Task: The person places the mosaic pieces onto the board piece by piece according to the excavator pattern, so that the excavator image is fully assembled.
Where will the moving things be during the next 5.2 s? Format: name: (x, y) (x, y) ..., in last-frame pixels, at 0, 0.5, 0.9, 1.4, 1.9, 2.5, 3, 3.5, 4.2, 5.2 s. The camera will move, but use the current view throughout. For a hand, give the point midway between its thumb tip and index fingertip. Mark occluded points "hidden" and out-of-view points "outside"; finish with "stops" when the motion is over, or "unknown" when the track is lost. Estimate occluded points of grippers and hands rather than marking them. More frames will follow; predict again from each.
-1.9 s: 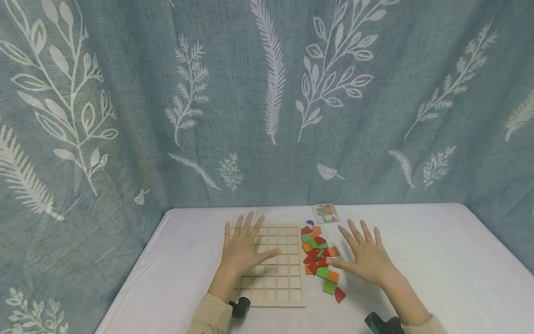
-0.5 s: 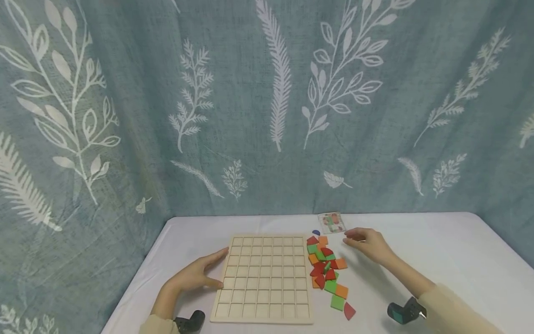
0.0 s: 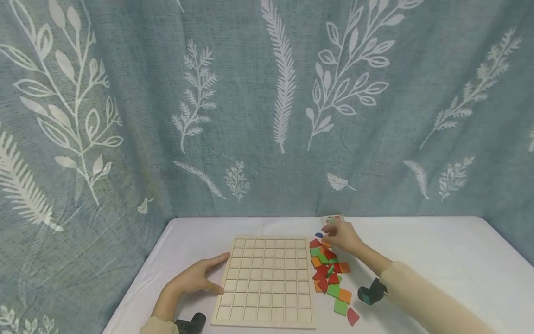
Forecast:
blue semicircle tile: (319, 235) (318, 234) (319, 229) (299, 230) (266, 242) (261, 242) stops
right hand: (311, 233) (307, 232) (307, 228) (287, 229) (256, 240) (250, 241) (251, 240) (253, 234) (314, 241) (335, 313)

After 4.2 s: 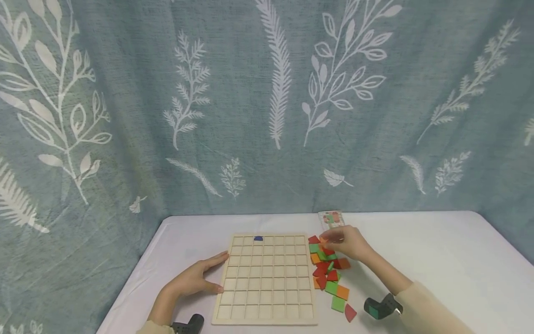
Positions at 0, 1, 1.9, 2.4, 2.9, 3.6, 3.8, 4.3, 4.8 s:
red quarter-circle tile: (350, 313) (350, 315) (353, 319) (353, 318) (355, 311) (319, 288) (301, 280) (268, 261) (246, 250)
right hand: (310, 238) (332, 310) (336, 314) (335, 314) (338, 310) (307, 287) (289, 279) (255, 260) (234, 250)

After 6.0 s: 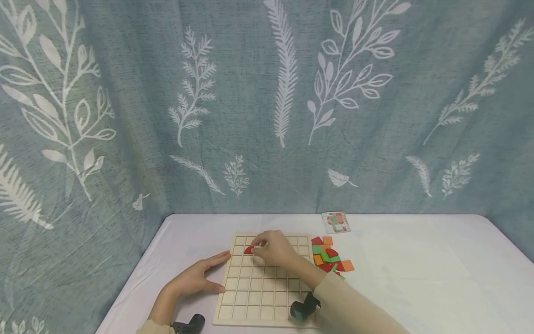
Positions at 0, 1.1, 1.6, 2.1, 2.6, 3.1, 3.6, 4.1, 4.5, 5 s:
orange square tile: (347, 265) (347, 265) (347, 265) (349, 266) (354, 261) (336, 256) (296, 257) (263, 254) (252, 260) (246, 260)
right hand: (242, 246) (332, 251) (335, 261) (334, 262) (340, 257) (322, 253) (283, 253) (251, 252) (240, 256) (235, 257)

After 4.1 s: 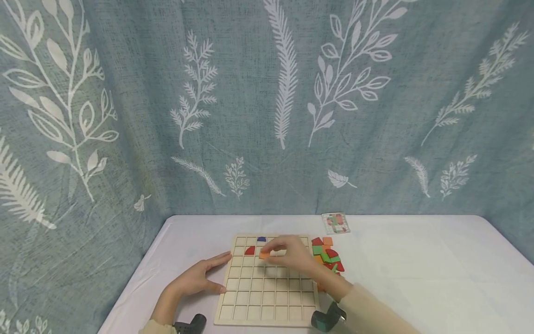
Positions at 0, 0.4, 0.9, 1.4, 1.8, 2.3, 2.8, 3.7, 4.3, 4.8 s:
orange square tile: (264, 255) (253, 260) (247, 261) stops
right hand: (252, 253) (241, 257) (236, 258) (236, 259) (250, 254) (295, 252) (323, 258) (325, 262) (326, 262) (330, 261)

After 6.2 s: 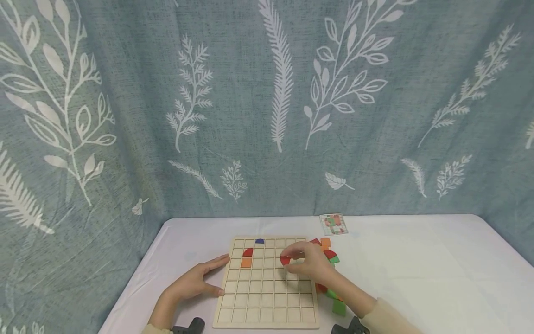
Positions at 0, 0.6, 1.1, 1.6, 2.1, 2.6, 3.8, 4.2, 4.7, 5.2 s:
red quarter-circle tile: (285, 261) (251, 273) (244, 275) stops
green square tile: (335, 260) (335, 260) (335, 260) (335, 260) (335, 260) (335, 260) (335, 259) (340, 262) (346, 255) (321, 249)
right hand: (271, 259) (238, 272) (232, 274) (233, 272) (234, 272) (237, 272) (321, 254) (328, 256) (333, 251) (310, 246)

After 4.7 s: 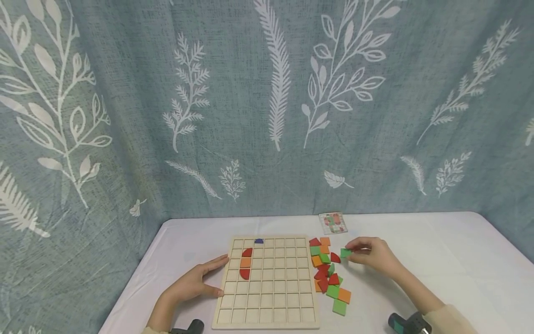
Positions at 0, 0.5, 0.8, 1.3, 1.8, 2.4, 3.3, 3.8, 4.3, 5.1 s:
green square tile: (345, 253) (321, 248) (300, 248) (266, 255) (260, 253) stops
right hand: (333, 250) (309, 245) (289, 246) (254, 252) (248, 250) (244, 255) (289, 240) (317, 256) (316, 265) (327, 270)

